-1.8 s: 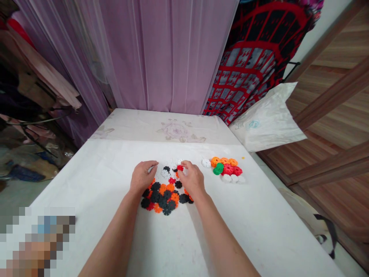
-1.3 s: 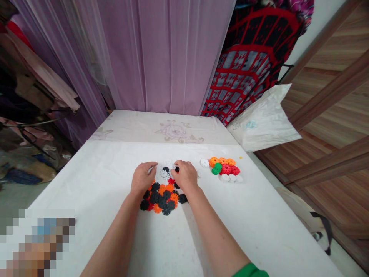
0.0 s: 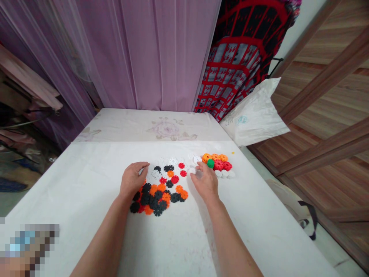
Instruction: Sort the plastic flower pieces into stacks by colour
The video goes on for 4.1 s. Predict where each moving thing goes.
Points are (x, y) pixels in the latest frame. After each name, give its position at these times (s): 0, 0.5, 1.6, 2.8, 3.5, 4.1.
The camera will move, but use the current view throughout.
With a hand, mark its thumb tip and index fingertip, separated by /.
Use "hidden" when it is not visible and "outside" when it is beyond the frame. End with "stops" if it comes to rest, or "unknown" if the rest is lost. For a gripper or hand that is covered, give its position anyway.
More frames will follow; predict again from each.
pile of mixed plastic flower pieces: (156, 199) (156, 199) (166, 193) (175, 192) (169, 197) (169, 197)
left hand: (146, 168)/(149, 166) (146, 167)/(149, 165) (170, 198)/(162, 180) (170, 198)/(171, 187) (145, 191)/(146, 188) (155, 192)/(156, 189)
right hand: (193, 174)/(196, 164) (192, 184)/(189, 180) (186, 191)/(180, 188) (192, 189)/(187, 187) (205, 185)/(202, 183) (204, 186)/(202, 183)

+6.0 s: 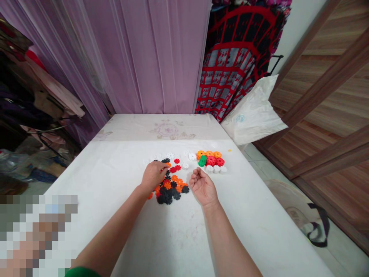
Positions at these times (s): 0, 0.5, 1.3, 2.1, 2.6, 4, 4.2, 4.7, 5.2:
small bunch of white flower pieces: (185, 165) (185, 165) (185, 165) (185, 165) (187, 165) (197, 165) (199, 165) (204, 166) (203, 167)
left hand: (166, 168)/(169, 169) (163, 158)/(164, 157) (158, 157)/(158, 154) (178, 161)/(178, 156) (184, 167)/(186, 162) (198, 171)/(198, 156) (200, 172)/(199, 155) (203, 172)/(201, 155) (176, 157)/(175, 150)
right hand: (198, 171)/(198, 170) (197, 171)/(197, 170) (208, 170)/(207, 171) (223, 167)/(223, 174) (223, 167)/(223, 173) (233, 166)/(232, 172) (232, 166)/(231, 171) (231, 167)/(229, 171) (216, 165)/(215, 171)

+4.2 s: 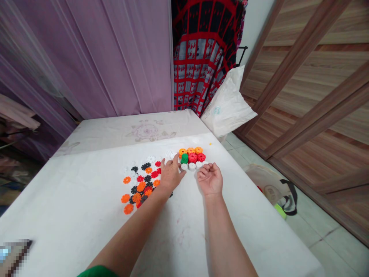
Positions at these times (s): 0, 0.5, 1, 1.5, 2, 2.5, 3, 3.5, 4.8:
left hand: (184, 171)/(180, 155) (186, 171)/(182, 154) (155, 161)/(154, 153) (123, 171)/(126, 168) (134, 176)/(134, 172) (137, 178)/(137, 174) (152, 169)/(151, 165) (164, 185)/(166, 179) (158, 171)/(158, 170)
right hand: (212, 161)/(211, 166) (211, 162)/(210, 167) (197, 163)/(197, 169) (176, 165)/(174, 166) (180, 167)/(180, 169) stops

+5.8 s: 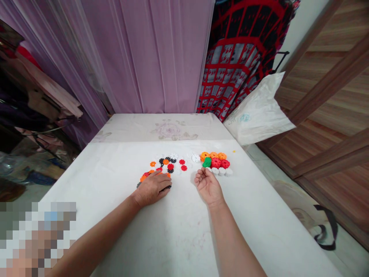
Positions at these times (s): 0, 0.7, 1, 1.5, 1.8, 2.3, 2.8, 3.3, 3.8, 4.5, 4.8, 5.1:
pile of mixed plastic flower pieces: (151, 180) (138, 173) stops
white plastic flower piece: hidden hidden hidden (163, 167) (161, 162) (176, 170) (180, 174) (184, 174) stops
red plastic flower piece: (171, 166) (171, 166) (171, 166) (171, 166) (171, 166) (171, 166) (171, 166) (171, 166) (172, 168) (170, 175) (169, 179) (169, 179)
left hand: (168, 188)/(172, 186) (159, 180)/(161, 175) (163, 168)/(166, 168) (168, 168)/(167, 165) (164, 165)/(162, 162) (177, 174)/(177, 169) (180, 176)/(180, 172) (170, 172)/(172, 165) (171, 174)/(172, 167) (172, 173)/(172, 176) (166, 169)/(168, 168) (168, 171)/(169, 171)

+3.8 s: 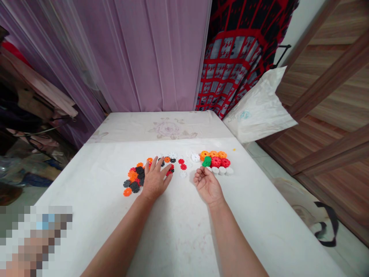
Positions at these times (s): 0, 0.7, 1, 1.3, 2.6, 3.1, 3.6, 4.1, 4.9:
red plastic flower piece: (171, 168) (169, 176) (168, 179) stops
white plastic flower piece: hidden hidden hidden hidden (174, 159) (186, 150) (189, 151) stops
left hand: (170, 174)/(171, 167) (171, 173)/(171, 176) (165, 170)/(167, 168) (167, 171)/(168, 171) (172, 155)/(172, 156) (185, 148)/(184, 148) (187, 150)/(186, 150) (186, 150)/(187, 151) (186, 157)/(185, 151)

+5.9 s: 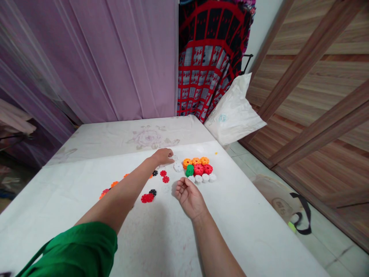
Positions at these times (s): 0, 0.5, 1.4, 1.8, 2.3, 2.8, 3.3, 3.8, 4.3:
left hand: (172, 162)/(172, 157) (172, 164)/(172, 159) (136, 177)/(139, 175) (156, 198)/(159, 197) (155, 199)/(159, 196) (155, 199)/(159, 196) (155, 199)/(159, 198) stops
right hand: (184, 178)/(183, 181) (184, 177)/(183, 181) (182, 181)/(181, 183) (181, 185)/(180, 185) (182, 190)/(182, 189) (182, 189)/(181, 190) (181, 189)/(181, 190) (181, 189)/(181, 190) (182, 187)/(182, 187)

